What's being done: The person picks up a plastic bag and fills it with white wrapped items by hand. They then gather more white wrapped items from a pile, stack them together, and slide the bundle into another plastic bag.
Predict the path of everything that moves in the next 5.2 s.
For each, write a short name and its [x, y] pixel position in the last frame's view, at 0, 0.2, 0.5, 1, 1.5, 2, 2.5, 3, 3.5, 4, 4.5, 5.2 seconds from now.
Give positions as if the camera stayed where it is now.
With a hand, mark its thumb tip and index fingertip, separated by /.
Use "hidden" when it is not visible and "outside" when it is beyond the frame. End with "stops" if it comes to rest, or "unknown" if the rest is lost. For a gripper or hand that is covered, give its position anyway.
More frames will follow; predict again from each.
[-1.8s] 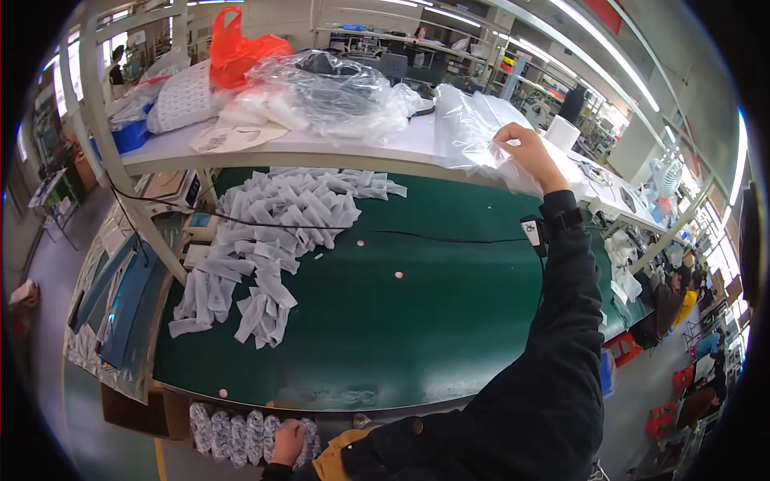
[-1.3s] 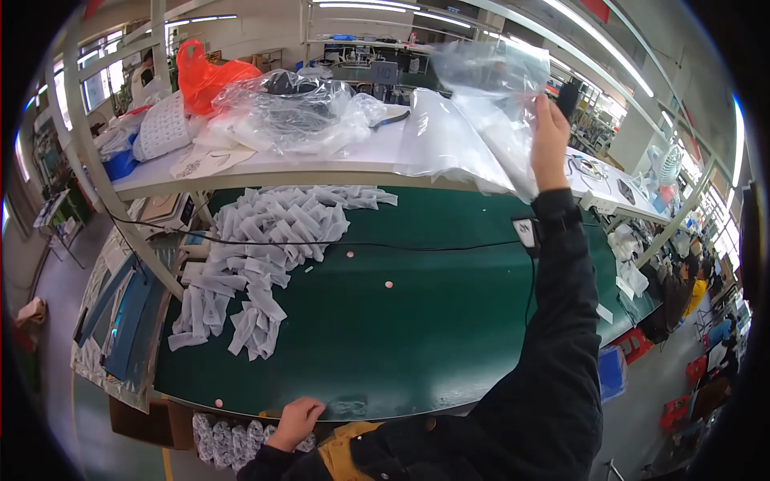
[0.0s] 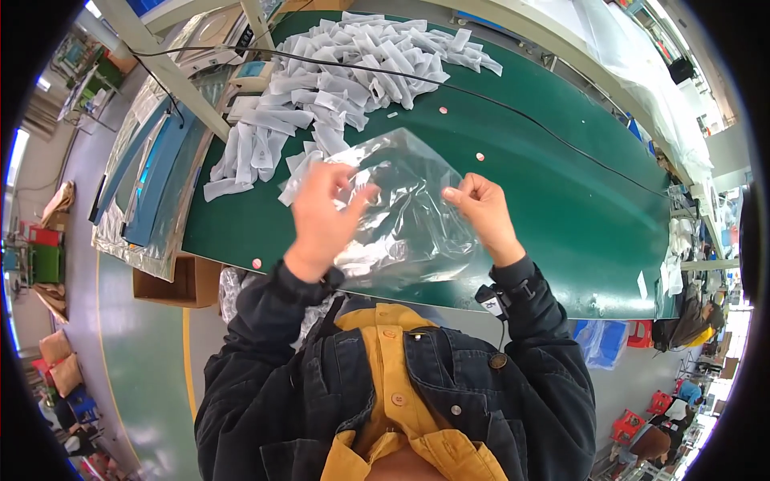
clear plastic bag: [401, 210] [388, 208] [410, 206] [429, 216] [492, 199] stops
bundle of white wrapped items: hidden hidden hidden hidden hidden hidden hidden hidden [358, 253] [384, 265] [387, 262] [394, 274]
left hand: [383, 193]/[362, 177] [439, 211]/[438, 210] [426, 203]/[425, 207] [468, 206]/[463, 211] [465, 244]/[466, 227] [406, 257]/[394, 224] [407, 255]/[385, 218] [351, 220]/[328, 212] [372, 235]/[367, 229] [367, 278]/[370, 262] [373, 274]/[379, 259] [378, 286]/[382, 267]
right hand: [445, 192]/[463, 203] [429, 194]/[443, 211] [463, 196]/[471, 215] [462, 207]/[468, 191] [526, 206]/[526, 191] [415, 64]/[422, 51] [366, 107]/[373, 94] [375, 170]/[377, 154] [367, 227]/[359, 223] [394, 242]/[393, 236] [337, 211]/[335, 198] [409, 252]/[413, 253]

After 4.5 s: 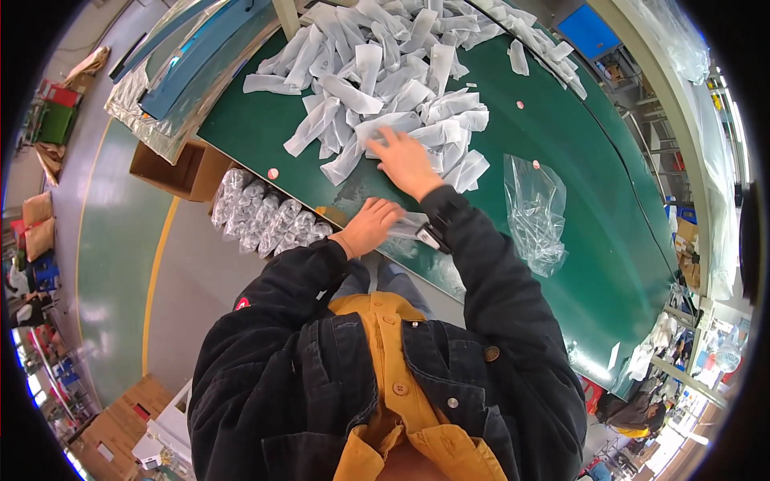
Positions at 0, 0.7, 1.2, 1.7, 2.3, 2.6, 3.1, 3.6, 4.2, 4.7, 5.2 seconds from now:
clear plastic bag: [535, 213] [535, 213] [535, 213] [535, 213] [535, 213] [535, 213] [535, 213] [535, 213] [535, 213] [536, 222] [540, 228]
bundle of white wrapped items: [407, 225] [408, 239] [428, 252] [430, 253] [432, 255] [431, 249] [433, 250] [433, 245] [452, 251] [524, 262] [524, 215]
left hand: [387, 231]/[400, 219] [388, 246]/[402, 228] [402, 264]/[421, 239] [409, 263]/[429, 237] [415, 266]/[432, 232] [415, 264]/[434, 233] [419, 263]/[439, 233] [423, 232]/[433, 223] [447, 241]/[462, 233] [511, 242]/[517, 238] [547, 288]/[560, 293]
right hand: [380, 153]/[384, 140] [430, 224]/[433, 227] [481, 177]/[476, 168] [463, 224]/[460, 215] [467, 223]/[471, 220] [456, 246]/[458, 243] [444, 237]/[450, 224] [415, 265]/[437, 227] [450, 274]/[463, 242] [525, 282]/[543, 257] [516, 231]/[533, 216]

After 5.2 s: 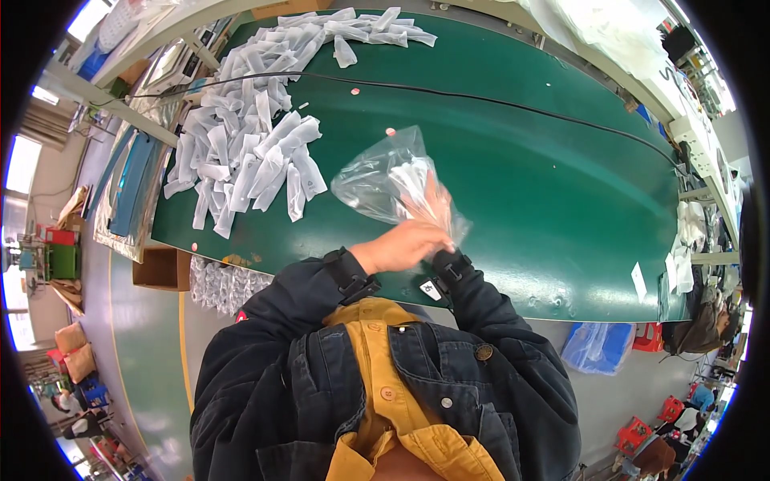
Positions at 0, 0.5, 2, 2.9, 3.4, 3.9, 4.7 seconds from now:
clear plastic bag: [391, 186] [469, 197] [431, 189] stops
bundle of white wrapped items: [414, 184] [488, 175] [477, 180] stops
white wrapped item: hidden hidden hidden hidden [309, 163] [309, 163] [329, 167]
left hand: [431, 243]/[450, 240] [440, 269]/[456, 262] [319, 259]/[314, 245] [313, 259]/[305, 243] [309, 262]/[304, 244] [316, 263]/[315, 240] [319, 265]/[315, 239]
right hand: [399, 203]/[418, 179] [473, 176]/[502, 166] [325, 226]/[321, 225] [307, 183]/[296, 180] [332, 188]/[329, 182] [343, 219]/[332, 215] [337, 174]/[350, 166]

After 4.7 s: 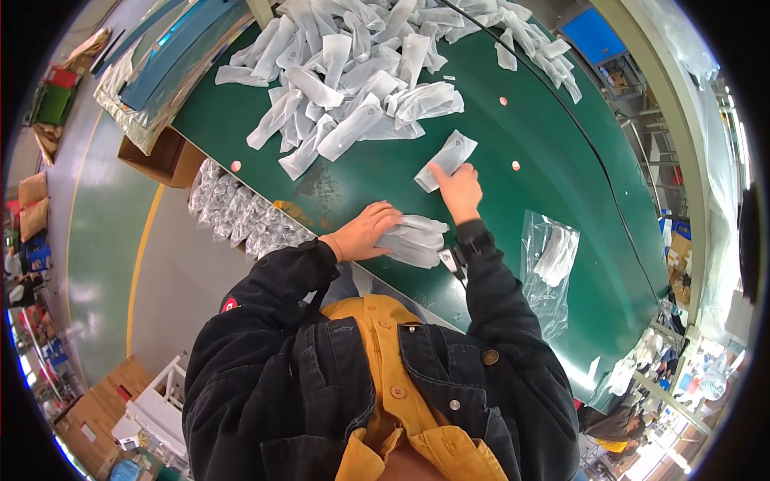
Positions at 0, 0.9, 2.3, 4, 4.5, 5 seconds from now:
clear plastic bag: [549, 267] [549, 267] [569, 298] [541, 250] stops
bundle of white wrapped items: [411, 240] [412, 229] [516, 256] [530, 228] stops
bundle of white wrapped items: hidden hidden hidden [433, 173] [397, 206] [413, 233]
left hand: [385, 253]/[398, 228] [405, 248]/[416, 216] [524, 309]/[525, 310] [397, 174]/[417, 152] [378, 216]/[386, 173] [389, 231]/[403, 218]
right hand: [442, 168]/[458, 168] [406, 255]/[419, 211] [514, 275]/[519, 257] [452, 198]/[465, 177] [422, 225]/[425, 221] [435, 245]/[436, 234]

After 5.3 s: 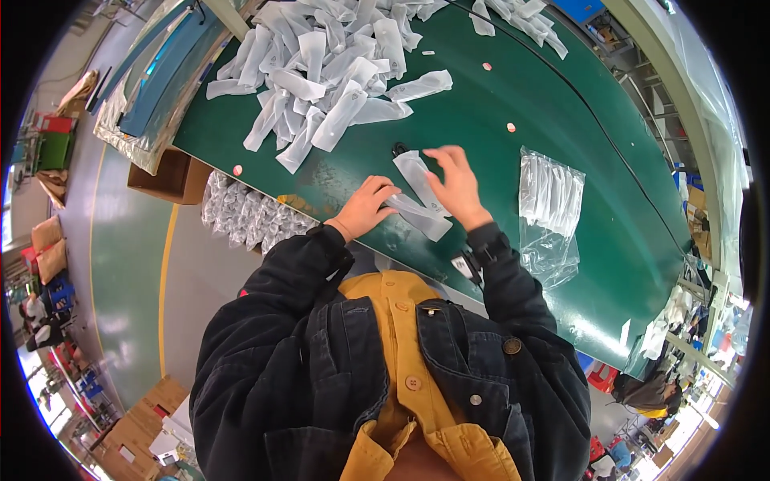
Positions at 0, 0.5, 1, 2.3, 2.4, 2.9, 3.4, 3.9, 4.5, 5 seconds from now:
bundle of white wrapped items: [419, 216] [415, 215] [415, 215] [405, 218] [402, 215] [401, 219] [401, 212] [401, 210] [404, 202] [408, 199]
white wrapped item: [381, 111] [381, 111] [381, 111] [381, 111] [381, 111] [381, 111] [381, 111] [379, 119] [400, 175] [409, 177]
left hand: [393, 213]/[399, 192] [409, 166]/[409, 138] [421, 137]/[413, 104] [389, 232]/[396, 202] [387, 231]/[392, 200] [385, 231]/[385, 209] [385, 225]/[386, 207] [389, 225]/[391, 195] [392, 210]/[395, 181] [393, 215]/[396, 185]
right hand: [428, 173]/[430, 159] [416, 155]/[417, 151] [443, 132]/[440, 130] [344, 137]/[331, 130] [337, 135]/[325, 130] [421, 159]/[425, 164] [421, 143]/[426, 141] [415, 129]/[412, 120] [429, 185]/[423, 183] [439, 183]/[436, 180]

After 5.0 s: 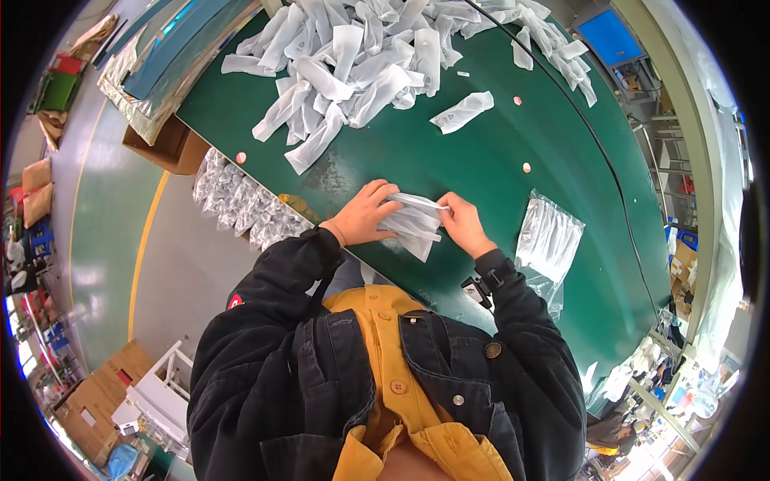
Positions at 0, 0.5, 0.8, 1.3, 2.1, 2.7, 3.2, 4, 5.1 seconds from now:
clear plastic bag: [547, 250] [547, 250] [547, 250] [547, 250] [547, 250] [560, 277] [556, 259] [550, 257] [550, 257]
bundle of white wrapped items: [410, 222] [416, 230] [418, 227] [420, 216] [510, 360] [542, 253] [533, 239] [548, 254] [548, 254]
white wrapped item: [462, 112] [453, 119] [424, 169] hidden hidden hidden hidden hidden hidden
white wrapped item: [314, 141] [314, 141] [314, 141] [314, 141] [314, 141] [314, 141] [314, 141] [349, 147] [404, 180]
left hand: [392, 235]/[402, 206] [393, 244]/[407, 206] [396, 235]/[409, 200] [395, 237]/[417, 200] [498, 335]/[525, 315] [521, 320]/[524, 318] [533, 314]/[537, 309] [333, 162]/[322, 154] [273, 144]/[273, 128]
right hand: [443, 210]/[440, 206] [479, 117]/[472, 106] [448, 186]/[452, 180] [401, 243]/[416, 194] [484, 366]/[518, 355] [537, 235]/[570, 243] [513, 249]/[531, 246] [426, 203]/[433, 181] [435, 187]/[440, 179]

